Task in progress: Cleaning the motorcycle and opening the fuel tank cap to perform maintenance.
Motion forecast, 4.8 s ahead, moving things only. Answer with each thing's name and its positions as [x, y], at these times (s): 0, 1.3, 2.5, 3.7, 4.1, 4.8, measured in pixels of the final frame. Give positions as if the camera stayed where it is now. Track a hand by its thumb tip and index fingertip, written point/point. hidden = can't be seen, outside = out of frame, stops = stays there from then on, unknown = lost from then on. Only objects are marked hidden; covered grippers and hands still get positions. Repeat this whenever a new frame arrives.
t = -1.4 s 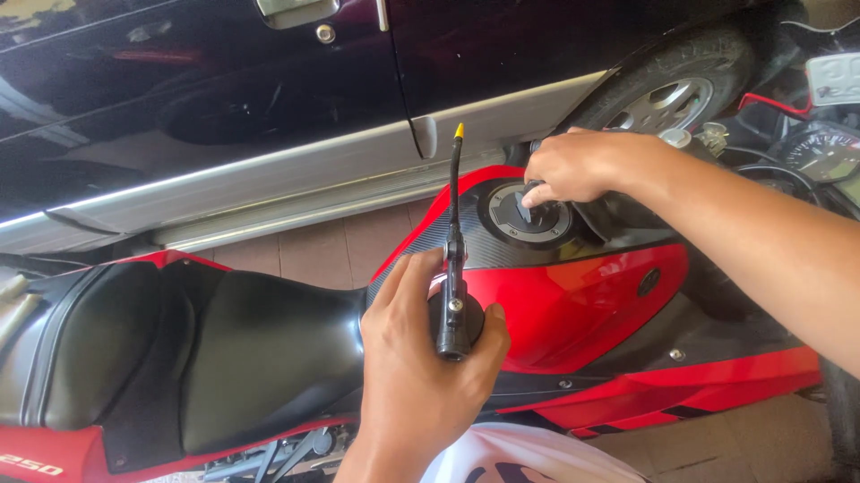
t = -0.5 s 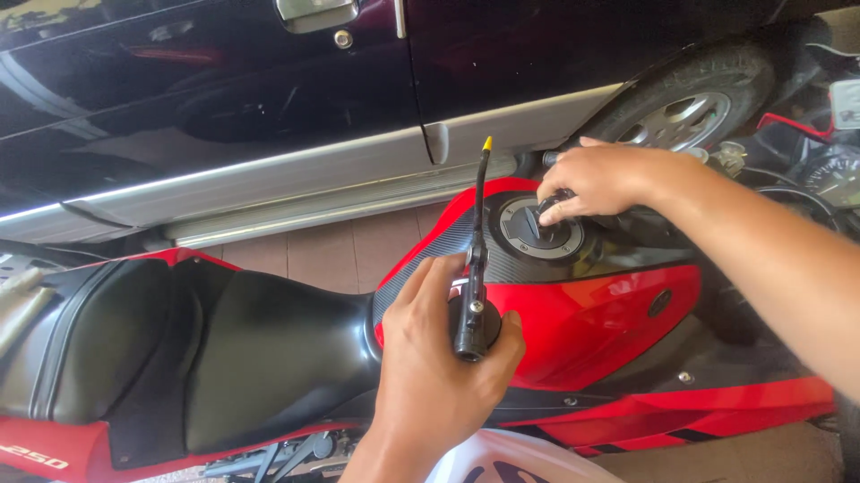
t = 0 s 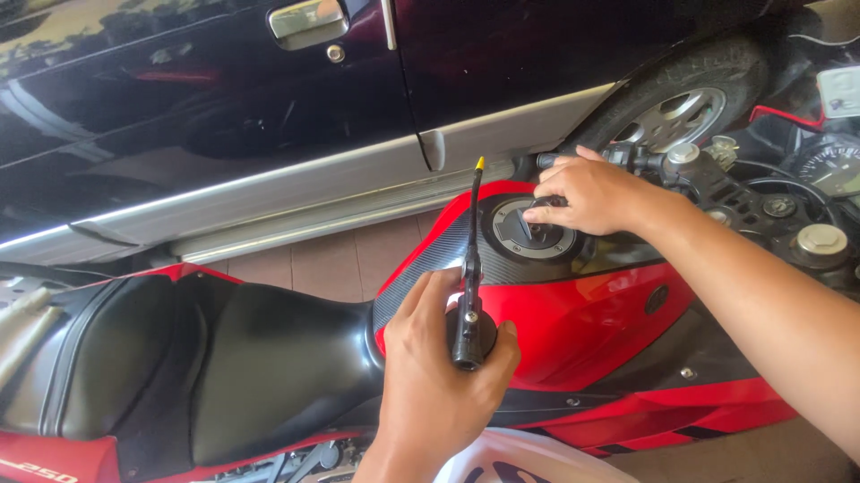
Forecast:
red oil can with black spout: [469, 327] [466, 330] [470, 341] [459, 350] stops
bunch of motorcycle keys: [547, 205] [539, 209] [561, 181] [582, 216] [554, 201] [536, 207]
left hand: [503, 327]/[468, 280] [497, 331]/[459, 283] [507, 340]/[465, 290] [491, 351]/[453, 298] stops
right hand: [528, 221]/[543, 210] [536, 226]/[550, 217] [559, 196]/[571, 191] [570, 224]/[578, 226] [554, 214]/[563, 202] [539, 224]/[554, 214]

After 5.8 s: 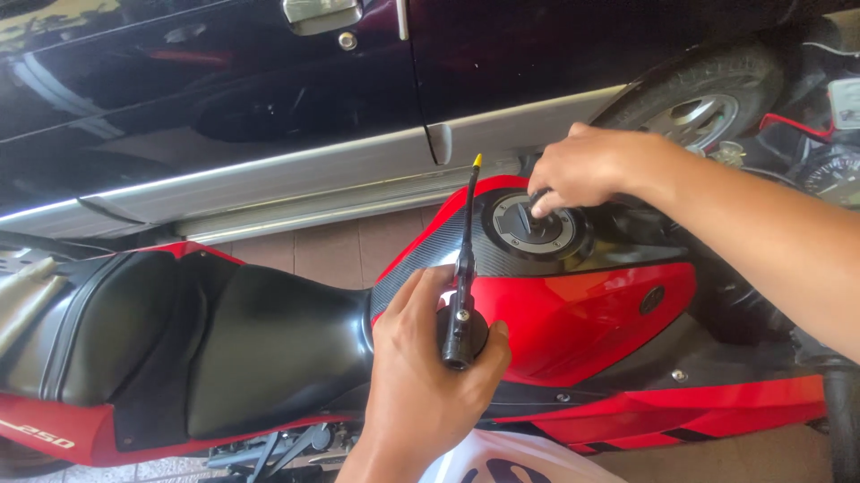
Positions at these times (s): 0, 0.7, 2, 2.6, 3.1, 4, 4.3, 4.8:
red oil can with black spout: [461, 326] [462, 333] [438, 338] [434, 341] [435, 331] [447, 325] [475, 330] [476, 333]
bunch of motorcycle keys: [540, 200] [558, 173] [545, 213] [550, 213] [548, 209] [544, 218] [547, 201] [545, 203]
left hand: [494, 330]/[461, 279] [494, 336]/[460, 289] [472, 337]/[441, 298] [471, 340]/[437, 298] [474, 330]/[440, 289] [483, 327]/[454, 285] [504, 337]/[479, 297] [506, 345]/[483, 306]
right hand: [539, 218]/[548, 210] [536, 204]/[544, 189] [527, 204]/[566, 205] [528, 194]/[563, 206] [534, 212]/[564, 213] [530, 207]/[566, 212] [549, 226]/[558, 215] [535, 213]/[555, 208]

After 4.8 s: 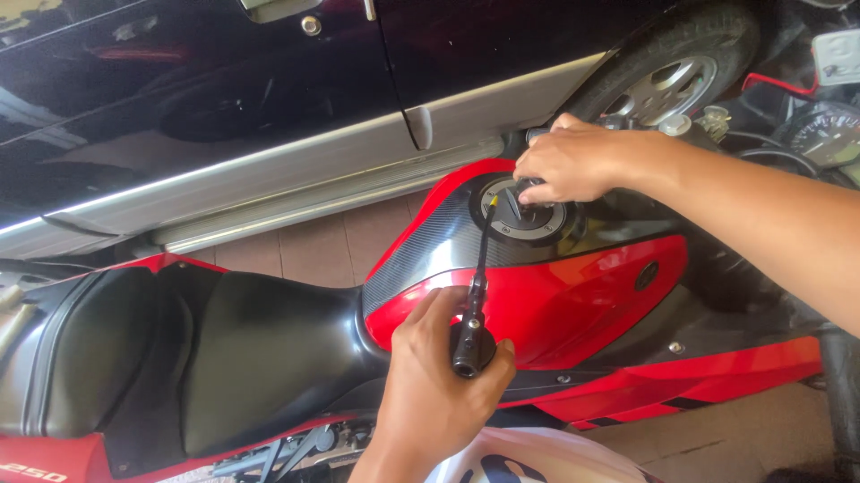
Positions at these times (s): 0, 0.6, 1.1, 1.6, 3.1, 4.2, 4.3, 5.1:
red oil can with black spout: [472, 337] [465, 338] [461, 335] [455, 339] [448, 327] [329, 355] [301, 377] [296, 361]
left hand: [504, 347]/[476, 307] [496, 346]/[467, 308] [491, 345]/[460, 297] [483, 348]/[454, 298] [471, 331]/[441, 292] [352, 341]/[319, 308] [306, 360]/[288, 339] [296, 356]/[293, 338]
right hand: [521, 201]/[540, 193] [519, 207]/[532, 188] [512, 185]/[532, 186] [523, 205]/[547, 197] [523, 199]/[539, 200] [527, 217]/[540, 202] stops

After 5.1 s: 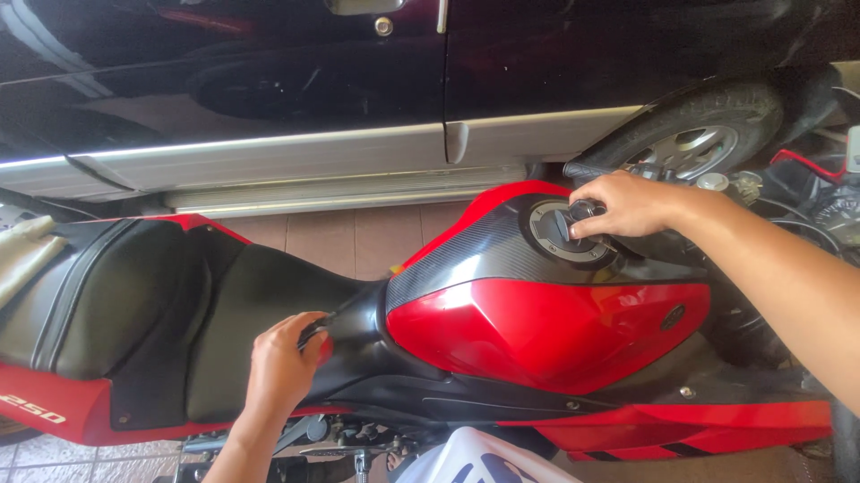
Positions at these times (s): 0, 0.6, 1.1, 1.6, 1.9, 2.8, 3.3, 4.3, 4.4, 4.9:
bunch of motorcycle keys: [585, 212] [584, 211] [584, 210] [587, 210] [581, 209] [573, 211] [569, 213] stops
left hand: [320, 331]/[319, 313] [343, 333]/[333, 304] [341, 331]/[324, 298] [462, 258]/[455, 222] [571, 241]/[557, 201] [578, 240]/[543, 181] [586, 244]/[538, 184] [588, 243]/[548, 181] [590, 243]/[549, 182] [583, 241]/[546, 184]
right hand: [572, 235]/[577, 221] [572, 235]/[579, 225] [571, 236]/[582, 225] [574, 238]/[580, 219] [574, 220]/[589, 218] [580, 221]/[598, 214] [574, 217]/[602, 221] [569, 215]/[598, 219] [568, 214]/[595, 218] [577, 224]/[601, 214]

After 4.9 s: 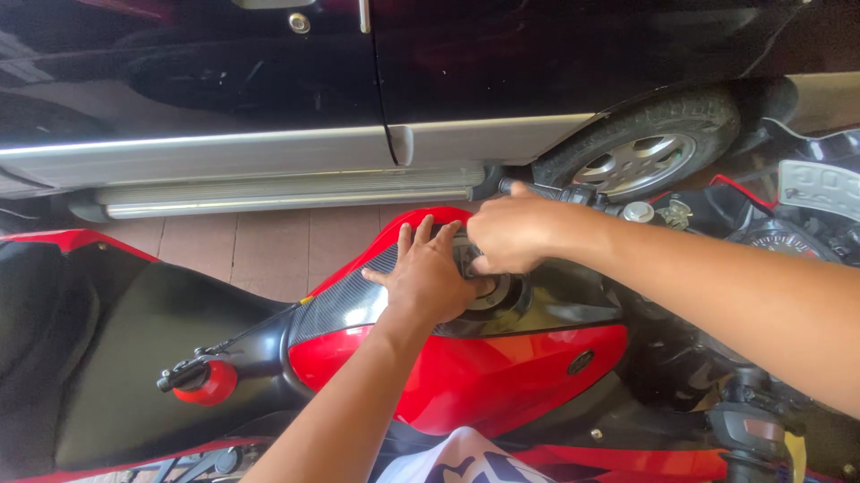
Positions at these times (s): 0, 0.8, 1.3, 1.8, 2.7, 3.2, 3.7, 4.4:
bunch of motorcycle keys: [474, 258] [486, 251] [482, 249] [471, 259] [540, 227] [545, 243] [491, 257] [487, 254]
left hand: [486, 289]/[455, 220] [500, 292]/[453, 218] [502, 286]/[451, 215] [497, 290]/[448, 218] [485, 318]/[464, 266] [429, 313]/[415, 281] [376, 383]/[364, 346] [357, 400]/[350, 367]
right hand: [482, 267]/[511, 256] [497, 278]/[485, 242] [497, 268]/[462, 224] [488, 267]/[481, 255] [526, 239]/[550, 231] [523, 257]/[546, 248] [478, 275]/[481, 248] [478, 275]/[479, 252]

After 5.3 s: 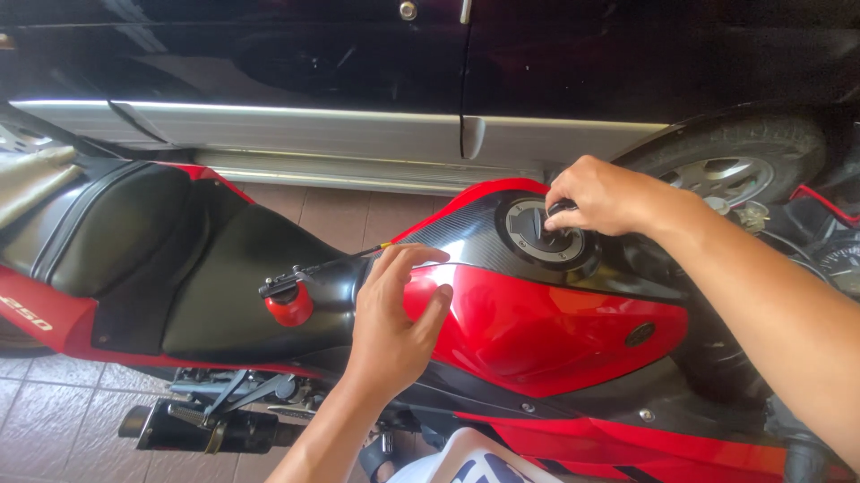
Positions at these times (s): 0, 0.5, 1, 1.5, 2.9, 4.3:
bunch of motorcycle keys: [560, 211] [562, 210] [559, 208] [602, 218] [592, 229] [552, 210]
left hand: [443, 289]/[440, 262] [443, 290]/[440, 263] [436, 294]/[432, 267] [439, 298]/[436, 271] [448, 294]/[444, 268] [522, 296]/[517, 236]
right hand: [547, 224]/[550, 209] [549, 222]/[553, 208] [547, 222]/[551, 206] [585, 221]/[590, 216] [575, 227]/[583, 229] [542, 219]/[571, 219]

